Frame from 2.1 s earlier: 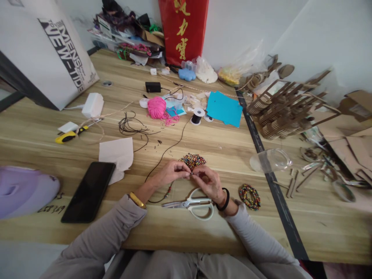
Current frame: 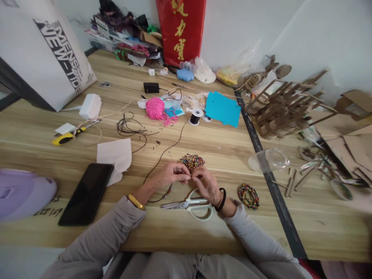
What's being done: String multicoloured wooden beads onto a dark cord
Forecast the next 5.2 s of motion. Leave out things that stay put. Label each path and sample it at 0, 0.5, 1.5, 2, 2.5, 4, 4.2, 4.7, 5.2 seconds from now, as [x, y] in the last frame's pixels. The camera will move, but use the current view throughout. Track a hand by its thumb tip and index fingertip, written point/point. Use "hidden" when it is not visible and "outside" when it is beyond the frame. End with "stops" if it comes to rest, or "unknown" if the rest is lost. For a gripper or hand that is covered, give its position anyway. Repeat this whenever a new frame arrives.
small wooden bead: hidden hidden hidden hidden hidden [201, 169] [196, 174] [190, 176] [190, 176]
right hand: [194, 178]/[193, 179] [202, 172]/[200, 172] [202, 174]/[200, 174] [209, 168]/[206, 168] [206, 168]/[204, 169] [203, 171]/[200, 172] [197, 176]/[196, 176] [192, 178]/[192, 178] [192, 179]/[192, 179]

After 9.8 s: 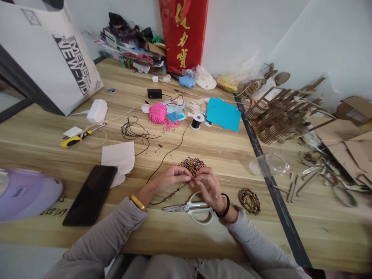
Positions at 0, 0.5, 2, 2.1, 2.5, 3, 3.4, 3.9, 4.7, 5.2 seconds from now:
right hand: [198, 181]/[196, 181] [196, 182]/[193, 182] [195, 183]/[193, 186] [195, 184]/[193, 185] [212, 168]/[207, 167] [214, 163]/[212, 161] [212, 164]/[209, 163] [210, 167]/[209, 166] [208, 167]/[205, 167] [207, 168]/[205, 169]

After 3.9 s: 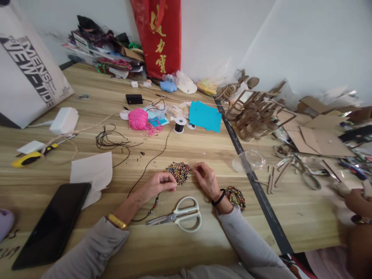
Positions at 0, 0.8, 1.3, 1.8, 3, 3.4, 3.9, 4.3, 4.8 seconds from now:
small wooden bead: hidden hidden [189, 170] [181, 178] [176, 183] stops
right hand: [195, 171]/[193, 169] [193, 171]/[190, 171] [191, 172]/[190, 173] [183, 181]/[181, 181] [179, 185]/[176, 185] stops

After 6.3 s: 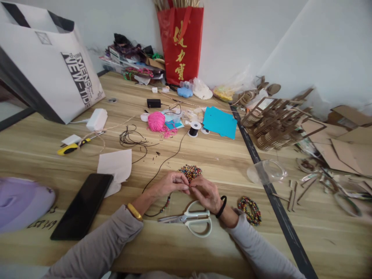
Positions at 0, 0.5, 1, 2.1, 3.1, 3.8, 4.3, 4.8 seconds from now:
left hand: [191, 189]/[188, 187] [189, 184]/[190, 185] [190, 186]/[188, 192] [190, 191]/[189, 188] [187, 181]/[185, 183] stops
right hand: [193, 189]/[190, 188] [196, 189]/[191, 188] [196, 188]/[191, 188] [194, 189]/[189, 189] [201, 178]/[198, 177] [195, 180]/[195, 179] stops

